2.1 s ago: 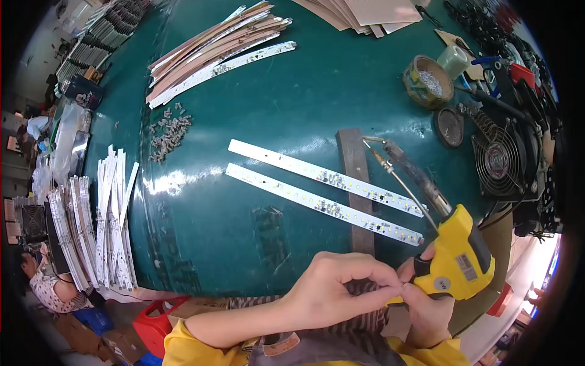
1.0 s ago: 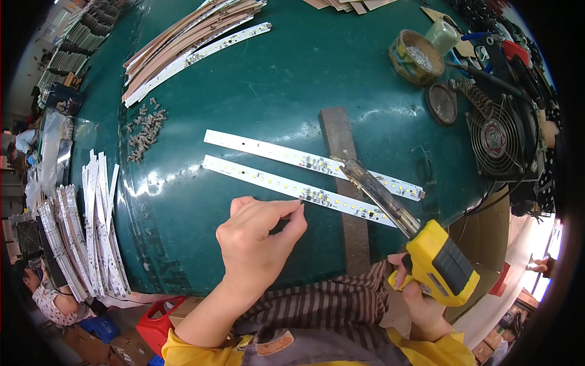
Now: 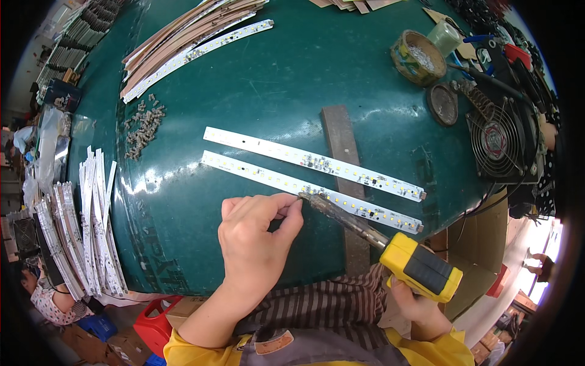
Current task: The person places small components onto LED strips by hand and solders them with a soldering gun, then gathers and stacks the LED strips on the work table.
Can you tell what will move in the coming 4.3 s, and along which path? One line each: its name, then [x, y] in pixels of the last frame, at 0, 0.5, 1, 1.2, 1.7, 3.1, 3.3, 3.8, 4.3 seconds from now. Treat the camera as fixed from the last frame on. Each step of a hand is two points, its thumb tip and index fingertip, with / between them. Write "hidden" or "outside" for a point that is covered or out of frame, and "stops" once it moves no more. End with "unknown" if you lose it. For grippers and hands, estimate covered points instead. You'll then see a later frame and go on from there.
yellow soldering gun: [408, 258] [424, 260] [436, 249] [421, 253] [441, 248] [450, 215] [447, 219] [439, 235] [446, 241]
white LED strip: [312, 191] [312, 191] [312, 191] [312, 191] [312, 191] [309, 191] [311, 192] [302, 202] [298, 207]
small grey component: [301, 199] [301, 199] [299, 201] [298, 200] [300, 202] [284, 214] stops
small grey component: hidden hidden hidden hidden hidden hidden [154, 151] [150, 153] [201, 168]
left hand: [296, 208]/[291, 204] [294, 207]/[293, 204] [297, 209]/[296, 204] [294, 209]/[295, 203] [296, 209]/[295, 205] [144, 154]/[137, 148] [153, 157]/[148, 151] [155, 162]/[152, 154] [202, 175]/[197, 167]
right hand: [384, 284]/[389, 266] [391, 293]/[394, 274] [419, 282]/[412, 252] [398, 284]/[403, 258] [422, 281]/[416, 252] [408, 240]/[434, 217] [409, 238]/[435, 215] [400, 257]/[418, 237] [395, 270]/[421, 244]

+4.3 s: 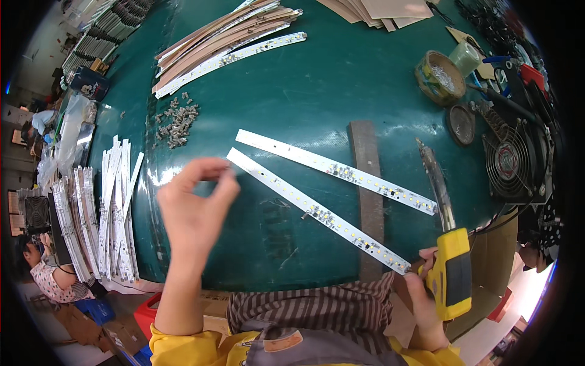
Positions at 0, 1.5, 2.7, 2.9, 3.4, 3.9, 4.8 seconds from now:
yellow soldering gun: [453, 255] [426, 228] [456, 176] [423, 177] [436, 234] [426, 230] [470, 234]
white LED strip: [317, 212] [318, 213] [318, 213] [318, 213] [316, 208] [310, 197] [113, 218]
white LED strip: [339, 170] [339, 170] [339, 170] [339, 170] [325, 191] [323, 178] [122, 217]
small grey component: [304, 217] [304, 217] [304, 217] [304, 217] [304, 211] [297, 202] hidden
small grey component: [229, 167] [324, 177] [321, 177] [321, 177] [310, 192] hidden hidden
left hand: [228, 175]/[223, 167] [316, 187]/[314, 181] [306, 188]/[302, 177] [318, 240]/[317, 227] [354, 243]/[351, 233] [364, 234]/[355, 229] [120, 238]/[113, 235]
right hand: [403, 281]/[429, 257] [407, 264]/[410, 240] [424, 212]/[450, 187] [417, 207]/[440, 185] [394, 262]/[423, 237] [371, 271]/[400, 248] [423, 263]/[443, 239]

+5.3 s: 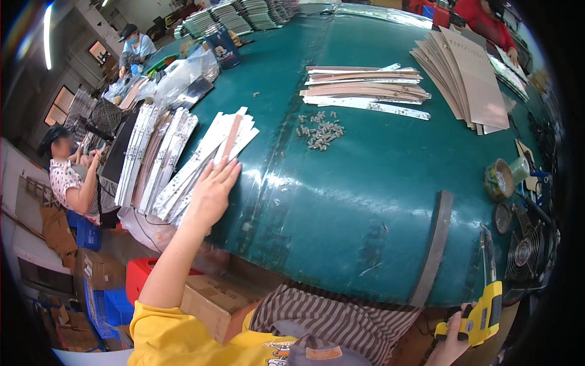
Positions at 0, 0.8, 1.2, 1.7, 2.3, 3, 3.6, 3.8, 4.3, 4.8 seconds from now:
yellow soldering gun: [488, 302] [480, 311] [483, 307] [481, 310] [481, 310] [481, 316] [483, 320] stops
large stack of LED strips: [367, 88] [367, 88] [381, 98] [427, 138] [421, 137] stops
small bunch of LED strips: hidden hidden hidden hidden [433, 130] [428, 212] [422, 206] stops
white LED strip: hidden hidden hidden hidden hidden [426, 220] [400, 255] stops
white LED strip: hidden hidden hidden hidden hidden hidden [424, 229] [421, 227] [419, 245] [422, 240]
left hand: [222, 186]/[237, 164] [350, 112]/[357, 64] [359, 112]/[374, 81] [412, 151]/[428, 121] [416, 140]/[427, 134] [410, 213]/[421, 210] [409, 243]/[419, 238] [404, 225]/[419, 219] [409, 234]/[420, 234] [386, 195]/[398, 191]
right hand: [452, 316]/[470, 305] [450, 321]/[471, 311] [456, 315]/[472, 307] [450, 320]/[472, 308] [452, 320]/[470, 310] [453, 323]/[470, 314] [453, 328]/[470, 318] [449, 330]/[470, 319] [454, 329]/[472, 318] [456, 332]/[468, 320]

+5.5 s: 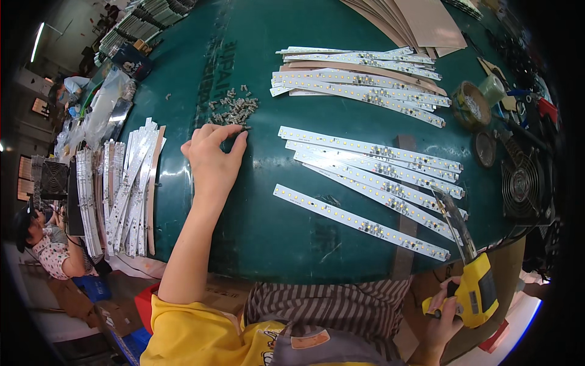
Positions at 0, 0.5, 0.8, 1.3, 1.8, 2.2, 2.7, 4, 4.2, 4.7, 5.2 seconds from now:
yellow soldering gun: [476, 279] [476, 279] [471, 287] [441, 301] [432, 309] [422, 302] [426, 299] [451, 289] [451, 288] [455, 286] [456, 284]
small grey component: [246, 129] [253, 126] [255, 132] [357, 230] stops
left hand: [242, 136]/[237, 131] [247, 130]/[244, 128] [253, 139]/[252, 132] [349, 237]/[350, 229] [349, 236]/[350, 231] [346, 237]/[347, 232] [346, 239]/[348, 233] [249, 160]/[244, 154] [226, 138]/[221, 130] [224, 141]/[224, 135] [228, 144]/[229, 137]
right hand: [451, 295]/[456, 278] [450, 295]/[455, 278] [446, 304]/[449, 280] [407, 321]/[418, 294] [400, 323]/[405, 312] [394, 320]/[400, 310] [400, 320]/[408, 302] [434, 311]/[432, 290] [434, 310]/[432, 289] [437, 306]/[437, 286] [438, 305]/[439, 286]

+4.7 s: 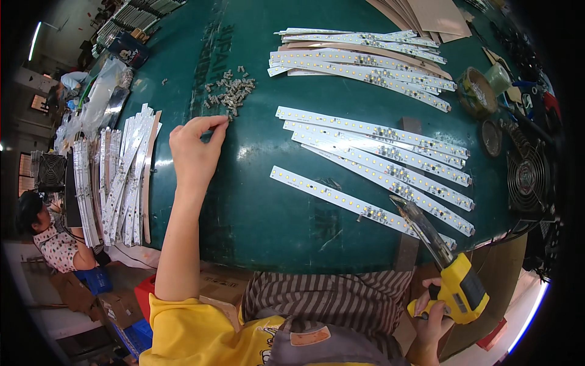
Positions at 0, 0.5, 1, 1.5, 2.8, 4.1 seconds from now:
yellow soldering gun: [459, 279] [460, 278] [462, 277] [458, 283] [444, 279] [441, 281]
small grey component: [228, 119] [230, 122] [330, 177] [390, 192] stops
left hand: [221, 125]/[221, 118] [225, 127]/[226, 120] [317, 181]/[318, 166] [376, 198]/[378, 191] [372, 203]/[374, 195] [373, 202]/[375, 199]
right hand: [440, 300]/[440, 279] [441, 298]/[442, 279] [441, 299]/[442, 277] [435, 306]/[435, 281] [418, 301]/[423, 282] [412, 301]/[424, 283]

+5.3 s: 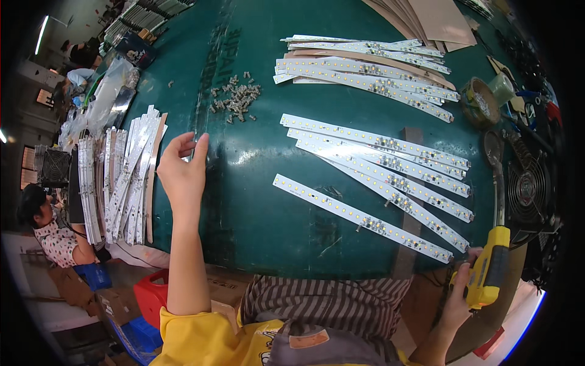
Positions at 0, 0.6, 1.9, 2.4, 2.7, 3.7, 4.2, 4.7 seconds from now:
yellow soldering gun: [495, 253] [481, 250] [484, 275] [475, 278] [473, 280] [470, 280] stops
white LED strip: [397, 198] [391, 202] [389, 214] stops
small grey component: [196, 136] [260, 155] [378, 186] [376, 186] [376, 181] [375, 182] [376, 183] [379, 185]
left hand: [206, 141]/[197, 139] [258, 161]/[252, 155] [368, 194]/[374, 183] [371, 193]/[373, 184] [367, 191]/[368, 180] [369, 188]/[368, 182] [368, 190]/[370, 184] [370, 194]/[377, 186]
right hand: [463, 269]/[479, 250] [452, 260]/[468, 249] [457, 297]/[460, 272] [446, 301]/[454, 276] [444, 301]/[453, 278] [442, 304]/[448, 279] [441, 306]/[447, 281] [446, 306]/[447, 281]

